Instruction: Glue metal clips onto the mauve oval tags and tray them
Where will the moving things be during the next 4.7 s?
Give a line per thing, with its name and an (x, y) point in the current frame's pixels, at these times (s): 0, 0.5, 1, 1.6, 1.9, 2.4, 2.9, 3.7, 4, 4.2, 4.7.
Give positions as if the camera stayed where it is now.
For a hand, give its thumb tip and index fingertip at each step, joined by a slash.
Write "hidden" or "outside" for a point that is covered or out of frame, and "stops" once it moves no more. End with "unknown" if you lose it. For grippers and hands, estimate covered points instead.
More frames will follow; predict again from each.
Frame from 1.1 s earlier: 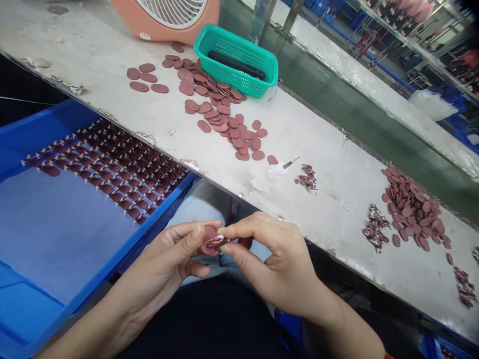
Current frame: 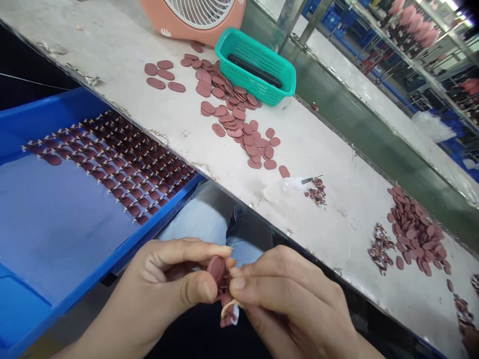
mauve oval tag: (217, 271) (215, 246) (214, 248) (207, 254) (205, 254) (187, 211) (60, 174) (61, 165) stops
small metal clip: (228, 310) (221, 260) (218, 258) (209, 259) (208, 256) (173, 226) (43, 174) (47, 161) (48, 156) stops
translucent glue bottle: (284, 187) (284, 187) (284, 187) (284, 187) (284, 187) (284, 187) (284, 187) (284, 187) (277, 191) (281, 193) (275, 206)
mauve oval tag: hidden hidden hidden hidden hidden hidden hidden hidden hidden (214, 129) (231, 197)
left hand: (227, 279)/(232, 262) (221, 240)/(226, 239) (220, 239)/(224, 239) (210, 245)/(215, 251) (205, 243)/(215, 243) (177, 237)/(168, 234) (64, 173)/(53, 178) (64, 148)/(57, 142) (203, 124)/(211, 125) (219, 131)/(220, 132) (234, 193)/(222, 194)
right hand: (241, 292)/(233, 296) (230, 262)/(219, 259) (227, 259)/(218, 259) (221, 277)/(211, 253) (213, 272)/(204, 252) (183, 235)/(181, 223) (187, 235)/(178, 229) (259, 220)/(267, 208) (266, 197)/(283, 185) (271, 198)/(279, 189) (244, 210)/(255, 204)

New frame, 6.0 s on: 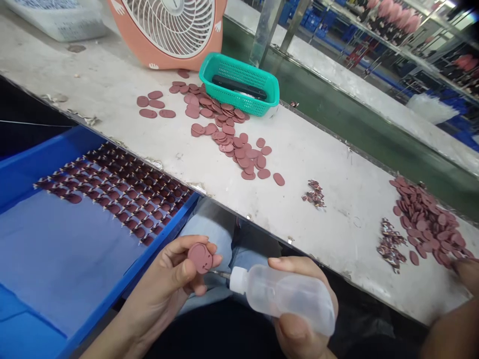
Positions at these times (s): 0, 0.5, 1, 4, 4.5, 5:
translucent glue bottle: (286, 296) (280, 297) (282, 297) (269, 188) stops
mauve oval tag: (200, 257) (200, 260) (198, 260) hidden (204, 297) (209, 285)
small metal clip: hidden hidden hidden (325, 192) (219, 294) (217, 291)
right hand: (293, 336)/(275, 266) (280, 317)/(270, 266) (284, 327)/(270, 267) (339, 193)/(316, 191) (216, 312)/(214, 299) (220, 300)/(214, 296)

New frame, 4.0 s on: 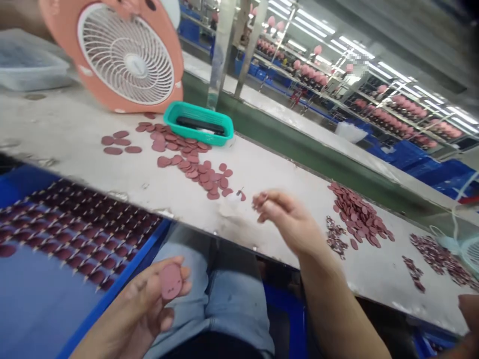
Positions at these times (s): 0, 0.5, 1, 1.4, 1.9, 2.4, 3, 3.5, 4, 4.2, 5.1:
mauve oval tag: hidden (167, 310) (172, 300) (173, 300) (160, 314) (153, 303) (166, 283) (170, 281) (174, 279) (176, 280) (176, 283)
small metal clip: (259, 201) (178, 298) (177, 297) (174, 303) (167, 344) (157, 327) (164, 292) (168, 288) (176, 288) (178, 287) (182, 286)
right hand: (263, 201)/(256, 202) (176, 314)/(173, 303) (180, 305)/(174, 301) (177, 312)/(174, 304) (173, 347)/(159, 338) (163, 328)/(150, 321) (165, 298)/(158, 295) (159, 296)/(166, 284) (175, 295)/(174, 289) (181, 293)/(176, 289) (188, 292)/(180, 281)

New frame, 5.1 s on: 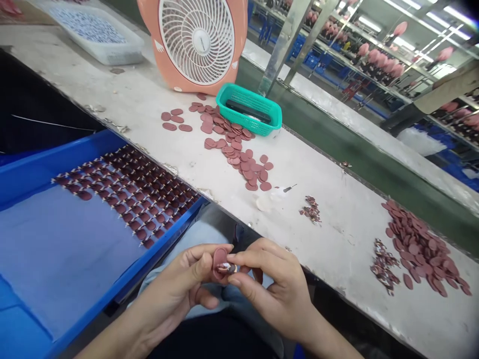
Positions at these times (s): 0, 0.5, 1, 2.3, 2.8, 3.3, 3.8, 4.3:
mauve oval tag: (221, 262) (181, 230) (87, 205) hidden hidden hidden hidden hidden
small metal clip: (227, 267) (172, 246) (69, 205) hidden hidden hidden hidden hidden
small bunch of metal clips: hidden hidden hidden (332, 105) (332, 105) (321, 146) (341, 204) hidden
pile of mauve oval tags: (234, 148) (234, 148) (234, 148) (234, 148) (234, 148) (234, 148) (229, 150) (225, 155)
left hand: (216, 253)/(230, 251) (185, 248)/(176, 250) (96, 204)/(86, 206) unknown
right hand: (232, 275)/(228, 263) (183, 255)/(177, 243) (231, 255)/(219, 250) (383, 177)/(391, 179) (314, 130)/(318, 129) (305, 150)/(306, 149) (311, 206)/(306, 219) (255, 132)/(256, 123)

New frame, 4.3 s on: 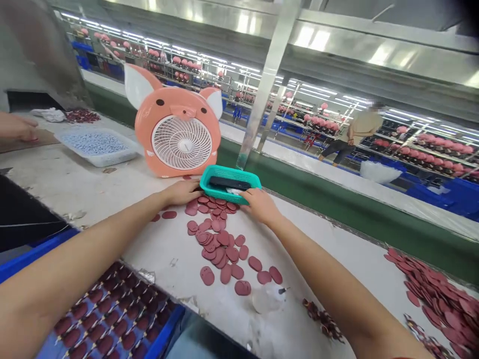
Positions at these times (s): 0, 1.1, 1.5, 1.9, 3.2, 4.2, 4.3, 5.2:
translucent glue bottle: (266, 297) (266, 297) (266, 297) (266, 297) outside outside outside outside
green plastic basket: (230, 184) (227, 190) (223, 193) (225, 198) stops
right hand: (242, 205)/(242, 196) (230, 212)/(234, 210) (225, 218)/(228, 214) (248, 211)/(243, 205) outside outside outside outside

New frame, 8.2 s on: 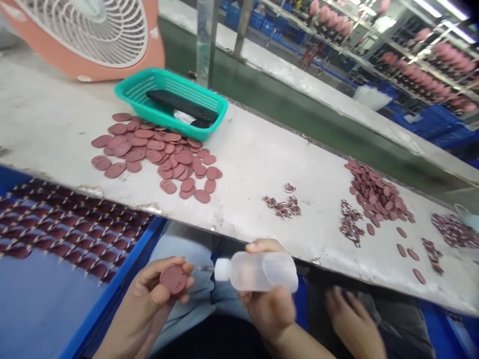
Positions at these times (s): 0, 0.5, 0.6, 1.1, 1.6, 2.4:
translucent glue bottle: (260, 271) (228, 195) stops
mauve oval tag: (174, 278) (173, 277) (173, 277) (173, 276) (176, 299) (171, 306)
small metal clip: hidden hidden hidden (273, 199) (184, 294) (174, 317)
right hand: (278, 278)/(244, 249) (220, 207)/(228, 181) (233, 207)/(242, 178) (272, 205)/(268, 201) (181, 308)/(183, 296) (179, 323)/(174, 318)

